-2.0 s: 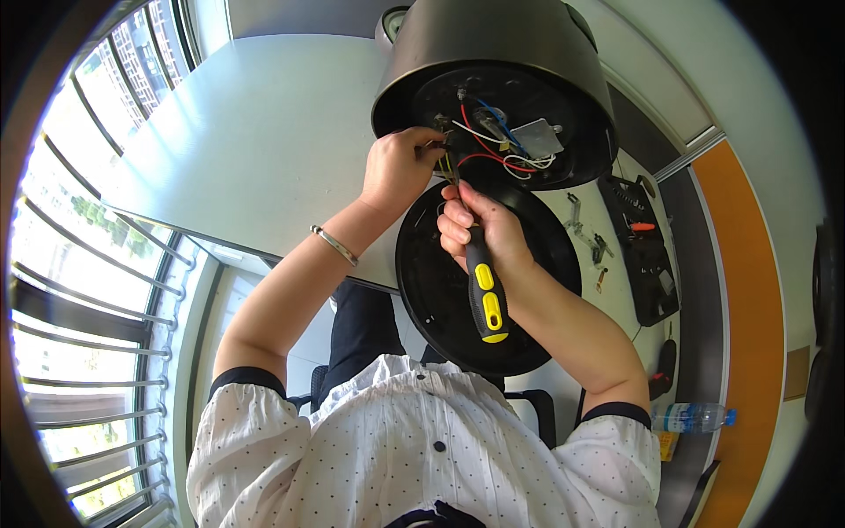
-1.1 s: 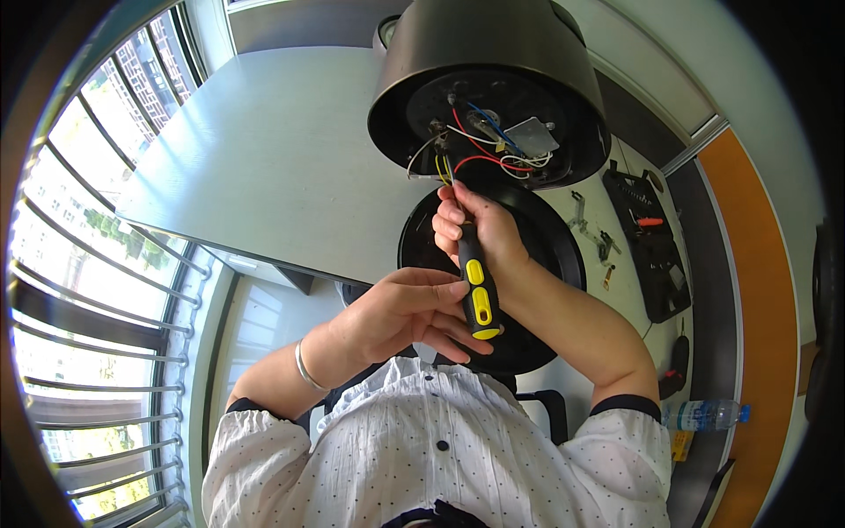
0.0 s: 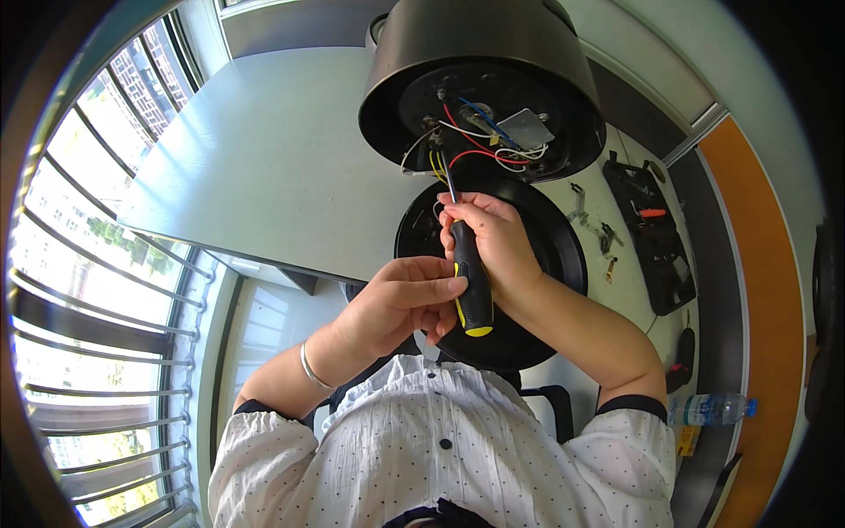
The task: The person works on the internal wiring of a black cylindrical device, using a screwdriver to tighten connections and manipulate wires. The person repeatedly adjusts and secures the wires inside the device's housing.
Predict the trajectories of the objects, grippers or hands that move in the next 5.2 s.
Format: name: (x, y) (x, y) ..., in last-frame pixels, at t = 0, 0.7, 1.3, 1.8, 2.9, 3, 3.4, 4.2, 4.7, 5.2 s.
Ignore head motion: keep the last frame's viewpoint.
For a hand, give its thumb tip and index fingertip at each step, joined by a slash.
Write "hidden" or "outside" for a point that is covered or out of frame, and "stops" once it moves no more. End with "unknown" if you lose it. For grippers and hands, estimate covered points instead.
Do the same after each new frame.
left hand: (457, 276)/(469, 286) (457, 282)/(472, 288) (466, 282)/(467, 287) (455, 279)/(468, 289) (477, 275)/(480, 296) (475, 283)/(480, 299) (474, 280)/(467, 307) (488, 284)/(477, 302) (476, 278)/(472, 297) (478, 282)/(474, 299)
right hand: (451, 203)/(441, 204) (443, 220)/(433, 209) (442, 233)/(441, 222) (456, 218)/(435, 219) (468, 229)/(457, 214) (474, 230)/(459, 211) (464, 221)/(450, 209) (465, 223)/(455, 219) (453, 235)/(449, 224) (463, 223)/(448, 211)

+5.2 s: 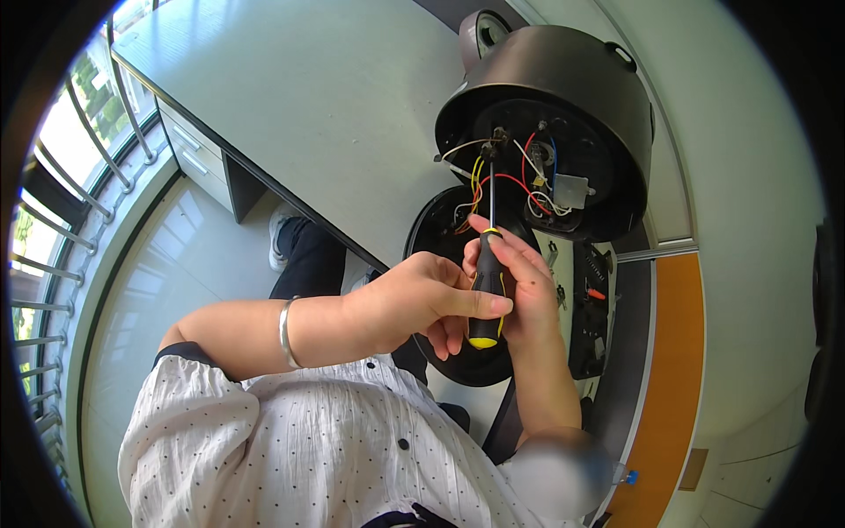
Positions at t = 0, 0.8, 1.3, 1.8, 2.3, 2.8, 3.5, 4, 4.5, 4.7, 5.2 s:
black and yellow screwdriver: (490, 260) (498, 263) (490, 263) (499, 261) (499, 264) (498, 265) (501, 264) (499, 269) (495, 273) (496, 274) (503, 275)
left hand: (505, 304)/(475, 313) (509, 305)/(485, 308) (514, 305)/(479, 308) (509, 303)/(489, 311) (520, 302)/(494, 317) (524, 308)/(493, 319) (512, 302)/(496, 310) (479, 276)/(474, 258) (477, 167)/(463, 162) (477, 161)/(464, 159) (476, 158)/(465, 156)

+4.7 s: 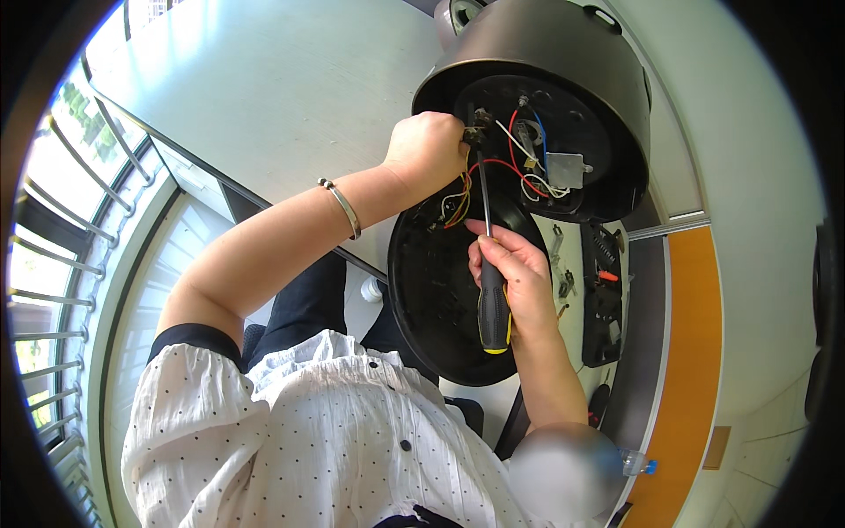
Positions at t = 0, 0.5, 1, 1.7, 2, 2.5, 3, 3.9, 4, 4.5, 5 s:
black and yellow screwdriver: (491, 265) (499, 266) (496, 263) (518, 260) (514, 261) (524, 256) (497, 260) (480, 245) (477, 243) (467, 260) (464, 259)
right hand: (481, 239)/(467, 225) (498, 235)/(471, 222) (490, 235)/(471, 223) (528, 229)/(496, 212) (516, 229)/(497, 212) (528, 227)/(507, 214) (492, 235)/(487, 217) (466, 255)/(479, 235) (461, 251)/(477, 226) (469, 290)/(444, 269) (458, 291)/(444, 280)

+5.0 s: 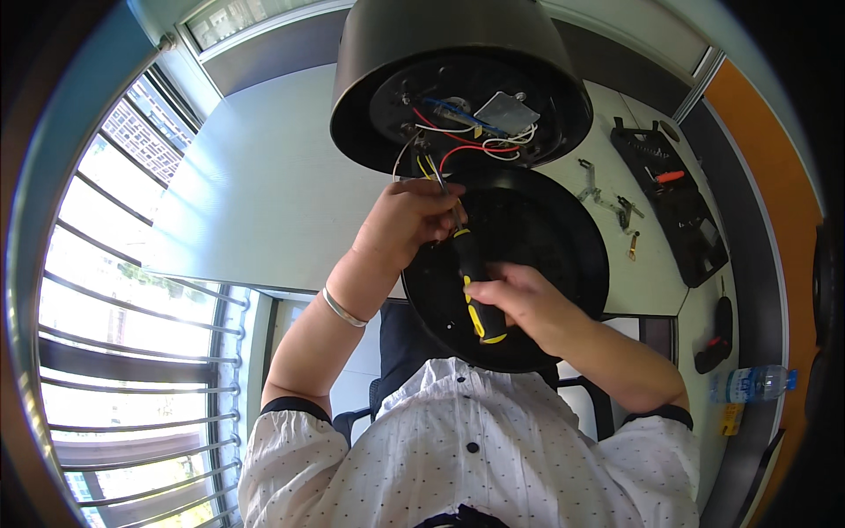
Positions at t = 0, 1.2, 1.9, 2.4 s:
black and yellow screwdriver: (469, 255) (525, 265) (546, 281) (539, 277)
left hand: (451, 194)/(461, 191) (417, 192)/(413, 176) (416, 164)/(412, 157) (419, 169)/(416, 162)
right hand: (468, 288)/(466, 281) (545, 322)/(539, 302) (584, 302)/(576, 274) (519, 252)/(524, 226)

